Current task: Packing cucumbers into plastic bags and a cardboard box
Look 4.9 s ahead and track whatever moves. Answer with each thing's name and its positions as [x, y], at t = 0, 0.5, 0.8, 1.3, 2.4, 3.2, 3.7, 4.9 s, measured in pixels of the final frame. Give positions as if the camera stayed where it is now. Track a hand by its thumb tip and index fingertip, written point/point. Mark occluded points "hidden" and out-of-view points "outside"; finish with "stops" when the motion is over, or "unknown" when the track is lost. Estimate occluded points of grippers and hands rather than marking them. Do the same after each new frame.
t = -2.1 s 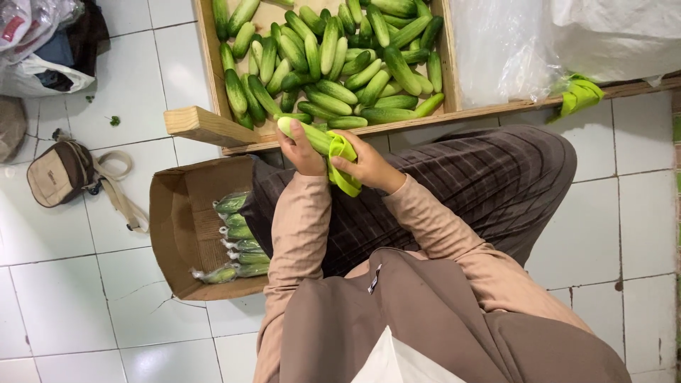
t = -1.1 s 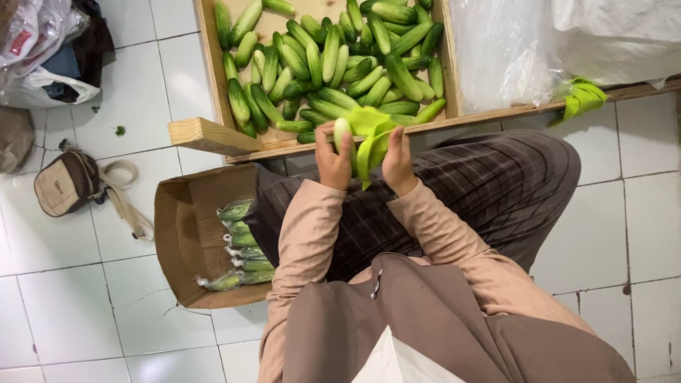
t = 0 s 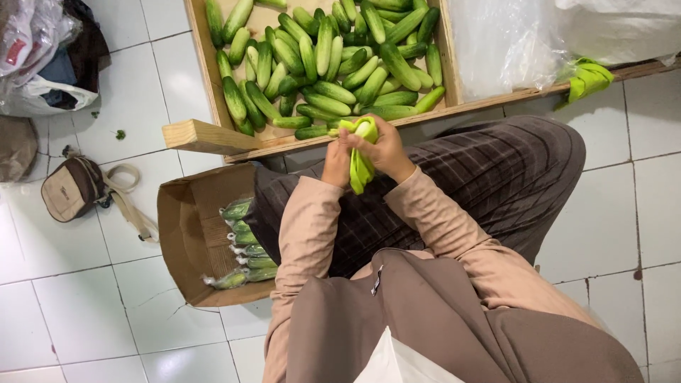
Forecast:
pale green cucumber: [362, 132] [350, 134] [354, 136] [354, 132] [318, 143] [317, 153] [326, 140] [334, 131]
lime green cloth: [360, 154] [348, 163] [349, 169] [356, 173] [342, 171] [350, 172] [370, 127] [340, 139]
left hand: [343, 132]/[365, 153] [334, 117]/[359, 131] [342, 121]/[355, 132] [348, 133]/[356, 120] [297, 129]/[302, 122] [283, 150]/[298, 124] [320, 135]/[316, 120] [331, 139]/[334, 122]
right hand: [344, 139]/[351, 126] [351, 149]/[343, 130] [347, 154]/[348, 119] [364, 127]/[356, 151] [327, 154]/[346, 163] [341, 144]/[339, 167] [397, 125]/[378, 99] [343, 141]/[338, 119]

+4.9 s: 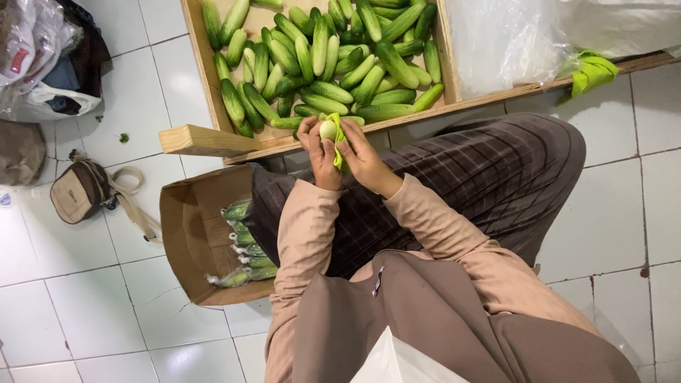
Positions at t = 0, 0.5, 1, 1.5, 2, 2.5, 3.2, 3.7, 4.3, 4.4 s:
pale green cucumber: [329, 132] [324, 135] [289, 150] [216, 203] [210, 197] [265, 177] [465, 130] [482, 114] [499, 110] [505, 109]
lime green cloth: [337, 138] [350, 170] [331, 146] [212, 136] [214, 146] stops
left hand: [326, 140]/[329, 123] [314, 139]/[326, 126] [292, 147]/[308, 142] [239, 185]/[223, 191] [199, 178]/[200, 184] [277, 166]/[273, 167] [459, 94]/[454, 88] [481, 101]/[479, 94] [506, 80]/[513, 54] [520, 68]/[514, 46]
right hand: [338, 142]/[333, 119] [337, 142]/[328, 148] [313, 136]/[309, 116] [175, 118]/[170, 114] [160, 104]/[168, 70] [280, 158]/[269, 149] [459, 130]/[459, 121] [479, 113]/[476, 109] [496, 107]/[492, 107] [503, 106]/[498, 107]

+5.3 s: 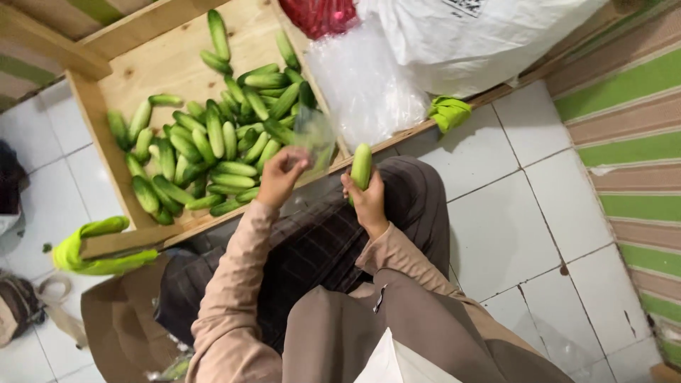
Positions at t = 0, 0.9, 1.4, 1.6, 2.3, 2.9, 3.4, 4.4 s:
pale green cucumber: [361, 170] [273, 193] [246, 241] [240, 241] [234, 214] [241, 253] [257, 264] [253, 267]
clear plastic bag: [314, 138] [252, 200] [242, 209] [244, 212] [233, 216] [237, 229] [240, 247] [251, 243]
left hand: [313, 161]/[309, 156] [259, 212]/[248, 213] [244, 213]/[230, 214] [246, 215]/[232, 214] [271, 214]/[257, 204] [279, 220]/[274, 212] [253, 220]/[258, 239] [262, 217]/[267, 239]
right hand: [342, 173]/[355, 164] [275, 215]/[271, 185] [250, 248]/[242, 232] [246, 249]/[231, 233] [208, 229]/[205, 206] [203, 222]/[203, 225] [232, 245]/[216, 194] [242, 189]/[247, 191]

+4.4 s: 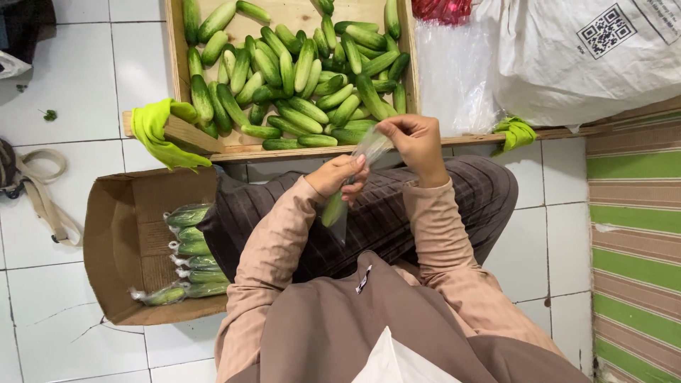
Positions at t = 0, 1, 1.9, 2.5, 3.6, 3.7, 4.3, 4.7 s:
pale green cucumber: [335, 204] [332, 201] [379, 208] [416, 214] [420, 153] [426, 153] [433, 158] [426, 160]
clear plastic bag: [351, 179] [354, 175] [382, 193] [414, 205] [415, 151] [422, 151] [429, 156] [424, 161]
left hand: [365, 158]/[359, 181] [364, 162]/[362, 180] [371, 198]/[368, 194] [413, 204]/[413, 198] [398, 141]/[394, 140] [398, 142]/[394, 143] [406, 156]/[404, 157] [413, 170]/[408, 168]
right hand: [377, 120]/[378, 124] [393, 123]/[393, 127] [399, 194]/[397, 189] [406, 186]/[400, 181] [380, 161]/[383, 159] [384, 161]/[388, 158] [413, 167]/[417, 166] [428, 169]/[430, 171]

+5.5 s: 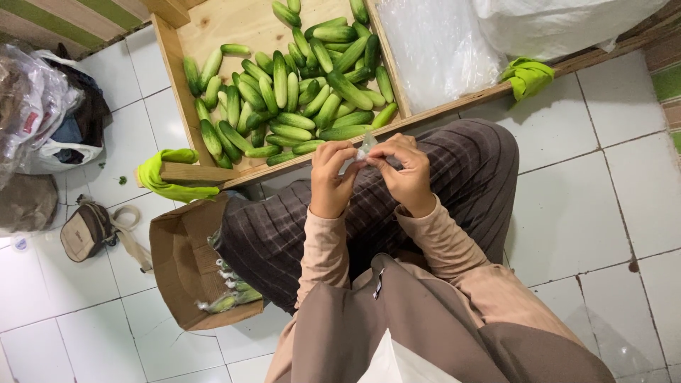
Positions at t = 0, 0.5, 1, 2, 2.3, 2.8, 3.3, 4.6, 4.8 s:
pale green cucumber: [367, 162] [367, 175] [365, 191] hidden hidden [216, 270] [235, 222] [253, 223] [248, 222]
clear plastic bag: [366, 148] [365, 168] [363, 182] [337, 182] [278, 202] [212, 268] [232, 223] [249, 224] [245, 224]
left hand: [367, 161]/[358, 156] [361, 161]/[358, 157] [356, 161]/[356, 157] [319, 189]/[316, 179] [255, 220]/[245, 213] [167, 287]/[166, 286] [236, 242]/[225, 240] [243, 235]/[234, 230] [237, 233]/[232, 226]
right hand: [366, 155]/[370, 157] [362, 157]/[358, 151] [357, 165]/[362, 165] [315, 178]/[325, 180] [240, 209]/[251, 206] [199, 301]/[175, 278] [231, 232]/[222, 226] [163, 235]/[158, 236] [177, 189]/[159, 188]

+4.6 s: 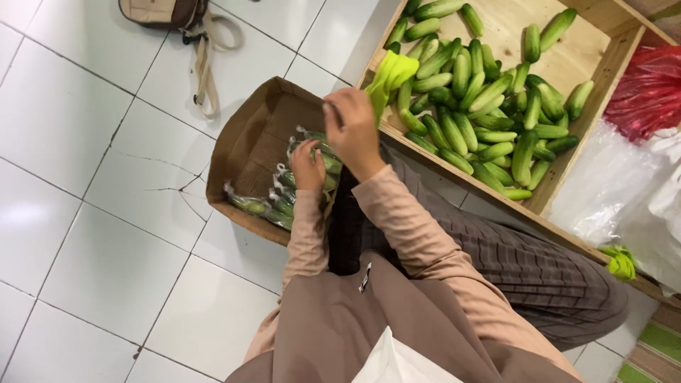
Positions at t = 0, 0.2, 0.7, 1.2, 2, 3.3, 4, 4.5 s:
lime green cloth: [388, 80] [388, 80] [386, 91] [467, 165] [489, 201] [521, 206] [502, 215] [501, 206]
pale green cucumber: [451, 133] [451, 133] [451, 133] [457, 135] [466, 138] [536, 201] stops
left hand: [319, 152]/[317, 141] [328, 149]/[331, 139] [338, 153]/[341, 144] [466, 196]/[464, 170] [438, 141]/[454, 133] [494, 185]/[503, 187] [511, 218]/[511, 197] [489, 190]/[498, 188]
right hand: [328, 105]/[324, 101] [389, 83]/[385, 67] [406, 85]/[402, 78] [479, 177]/[486, 186] [494, 189]/[493, 195] [521, 210]/[529, 204] [518, 210]/[526, 202] [541, 199]/[521, 199]

